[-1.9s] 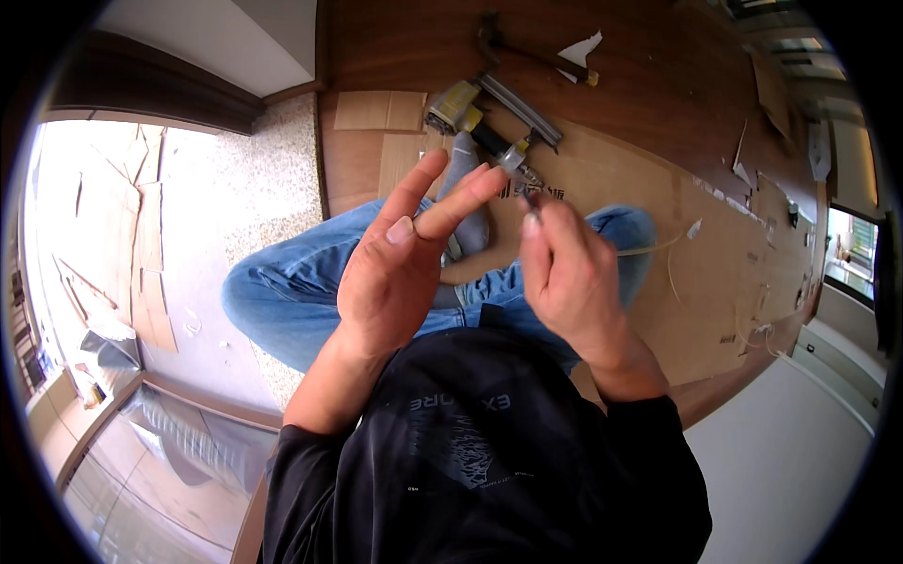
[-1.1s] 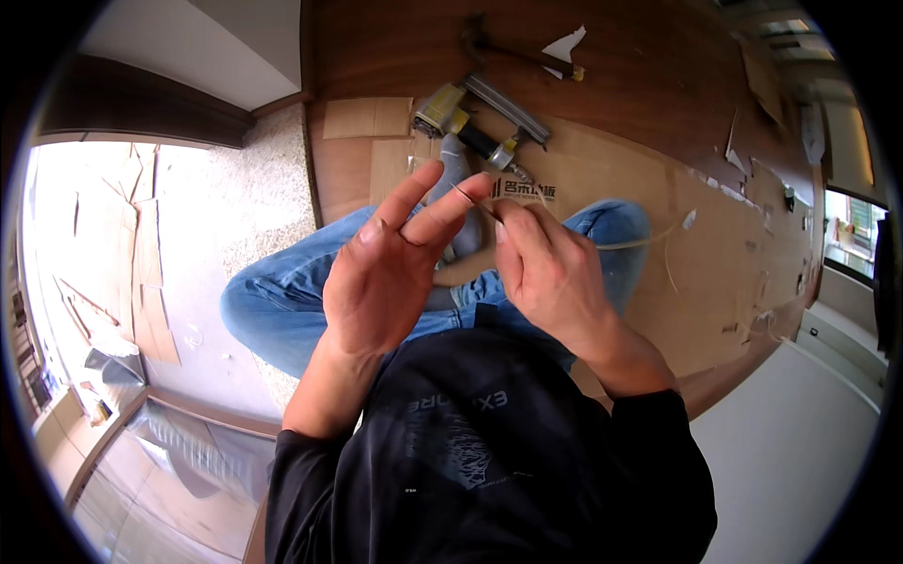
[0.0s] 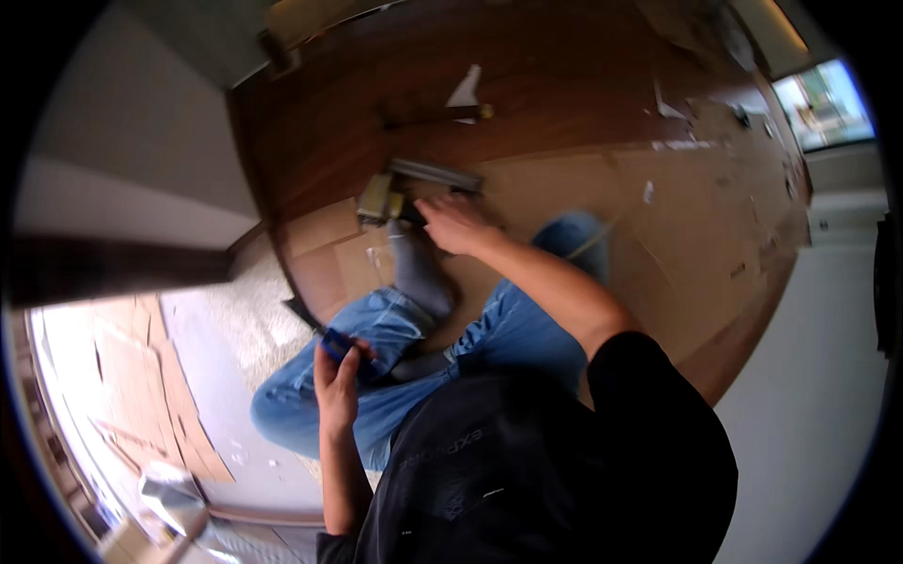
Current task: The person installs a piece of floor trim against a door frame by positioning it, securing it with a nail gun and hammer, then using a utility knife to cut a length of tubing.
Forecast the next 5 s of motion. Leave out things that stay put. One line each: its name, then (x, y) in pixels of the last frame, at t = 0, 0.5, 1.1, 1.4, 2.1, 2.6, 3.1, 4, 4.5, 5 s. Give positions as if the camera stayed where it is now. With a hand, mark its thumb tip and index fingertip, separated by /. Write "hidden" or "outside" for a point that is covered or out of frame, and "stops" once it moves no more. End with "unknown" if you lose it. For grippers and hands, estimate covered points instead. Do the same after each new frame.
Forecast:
blue utility knife: (333, 343) (347, 355) (359, 290) (373, 255) (342, 382) (263, 418) (284, 411) (251, 403) (425, 238) (501, 90)
yellow and gray nail gun: (409, 195) (416, 186) (678, 270) (664, 310) hidden hidden hidden (654, 307) (654, 307) (662, 300)
claw hammer: (427, 114) (427, 114) (427, 114) (427, 114) (427, 114) (427, 114) (427, 114) (399, 133) (468, 243) (515, 154)
small white glue bottle: (649, 192) (649, 192) (649, 192) (649, 192) (629, 153) (612, 126) (267, 263) hidden hidden hidden
pale yellow air hose: (593, 240) (638, 236) (737, 331) (732, 356) hidden hidden hidden (722, 302) stops
left hand: (350, 348)/(351, 338) (332, 347)/(357, 351) (381, 292)/(374, 282) (391, 258)/(383, 256) (361, 373)/(353, 368) (269, 416)/(262, 414) (280, 412)/(270, 404) (256, 389)/(241, 386) (422, 224)/(444, 189) (525, 100)/(520, 92)
right hand: (428, 226)/(419, 204) (416, 219)/(424, 208) (662, 281)/(670, 286) (646, 313)/(654, 322) (639, 178)/(650, 184) (596, 135)/(603, 126) (271, 269)/(263, 257) (415, 146)/(418, 146) (474, 308)/(487, 291) (661, 288)/(671, 290)

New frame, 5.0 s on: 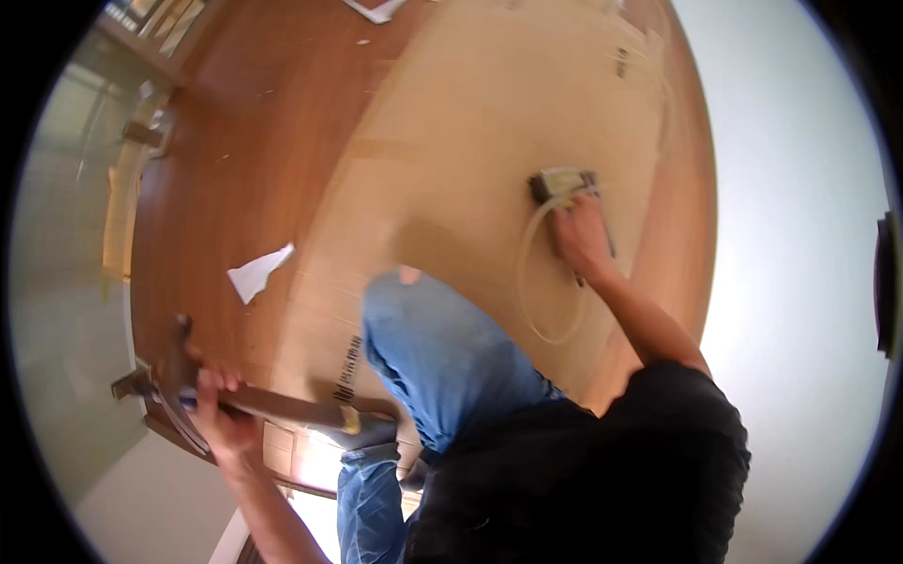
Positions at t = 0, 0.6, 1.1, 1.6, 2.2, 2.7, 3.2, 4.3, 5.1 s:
blue utility knife: (189, 402) (129, 220) (234, 3) hidden outside hidden hidden hidden hidden
yellow and gray nail gun: (571, 204) (581, 237) (563, 243) (583, 233) (709, 91) hidden hidden hidden hidden
claw hammer: (254, 400) (144, 223) (274, 82) hidden outside hidden hidden hidden hidden
pale yellow air hose: (523, 289) (536, 306) (613, 223) (651, 214) (725, 58) hidden hidden hidden outside
left hand: (203, 371)/(199, 347) (136, 236)/(132, 209) (283, 20)/(274, 12) unknown
right hand: (551, 216)/(566, 200) (567, 260)/(581, 253) (550, 266)/(567, 260) (613, 255)/(617, 252) (758, 81)/(757, 97) unknown

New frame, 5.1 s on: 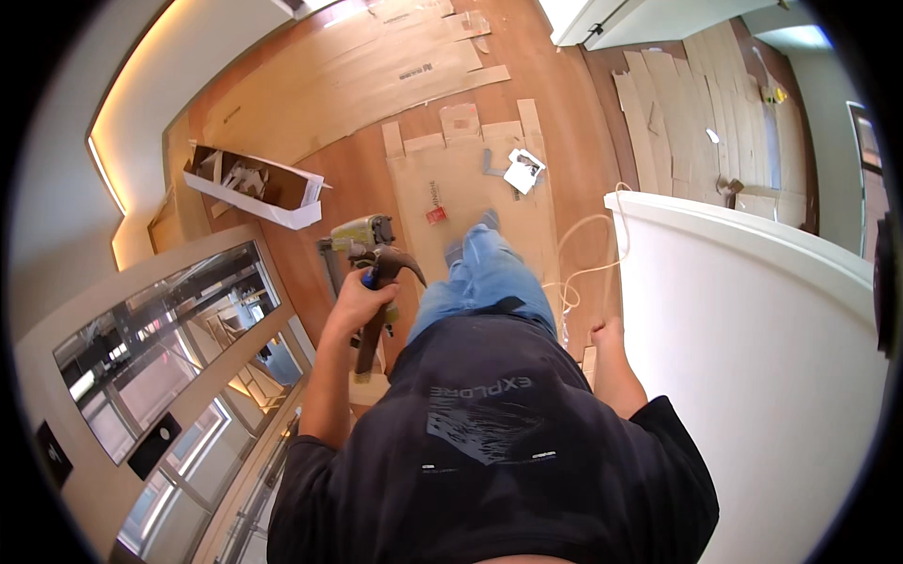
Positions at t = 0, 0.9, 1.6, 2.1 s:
blue utility knife: (368, 278) (457, 184) (460, 192) (466, 184)
yellow and gray nail gun: (353, 254) (454, 160) (470, 176) (478, 173)
claw hammer: (375, 307) (430, 171) (448, 169) (455, 165)
pale yellow air hose: (571, 282) (576, 251) (566, 259) (573, 251)
left hand: (396, 286)/(392, 283) (449, 184)/(453, 181) (456, 184)/(459, 186) (460, 181)/(473, 175)
right hand: (604, 313)/(603, 317) (514, 228)/(516, 229) (499, 226)/(504, 227) (497, 227)/(507, 225)

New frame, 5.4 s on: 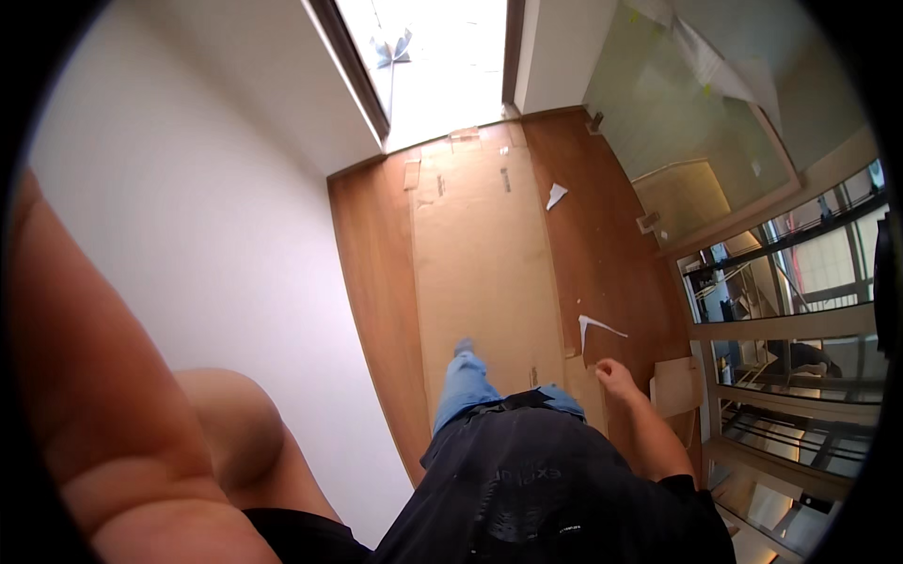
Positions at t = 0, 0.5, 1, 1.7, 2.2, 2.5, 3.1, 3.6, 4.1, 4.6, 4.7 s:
small white glue bottle: hidden hidden (464, 2) (483, 69) (486, 62) (552, 15) (351, 324) (496, 458) (448, 459) outside outside
right hand: (596, 375)/(597, 368) (608, 307)/(611, 309) (548, 93)/(549, 95) (499, 118)/(511, 115) (489, 117)/(492, 117) (576, 122)/(583, 121) (379, 313)/(378, 324) (484, 441)/(483, 450) (457, 455)/(448, 461) outside outside

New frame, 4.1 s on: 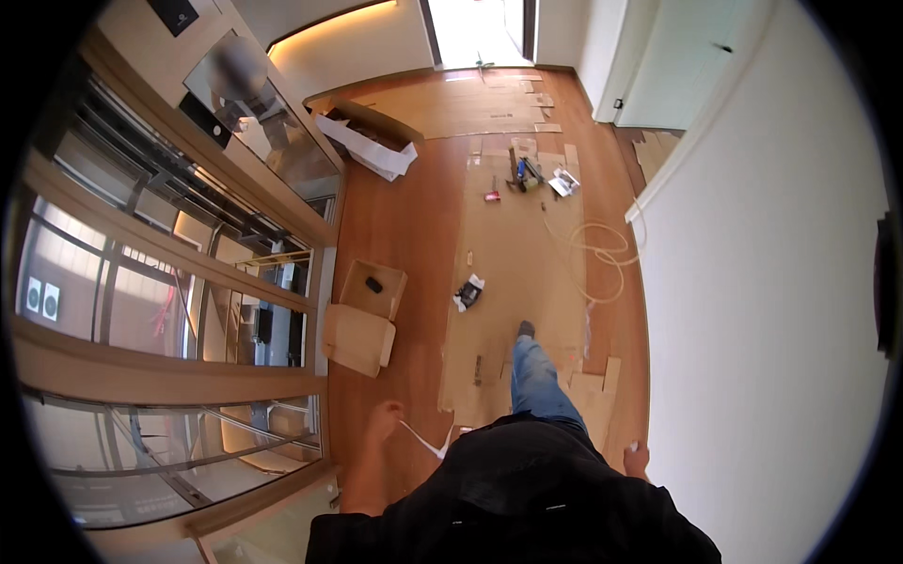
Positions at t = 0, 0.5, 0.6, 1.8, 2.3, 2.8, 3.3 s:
small white glue bottle: (634, 447) (577, 151) (550, 121) (506, 23) (519, 35) (559, 50) (577, 78)
left hand: (396, 413)/(401, 409) (396, 331)/(403, 333) (391, 311)/(398, 315) (423, 74)/(425, 77) (461, 48)/(464, 51) (505, 16)/(509, 19) (524, 61)/(525, 63)
right hand: (624, 446)/(632, 438) (580, 168)/(581, 164) (557, 140)/(558, 137) (505, 36)/(510, 36) (516, 48)/(517, 51) (550, 32)/(552, 34) (558, 54)/(561, 56)

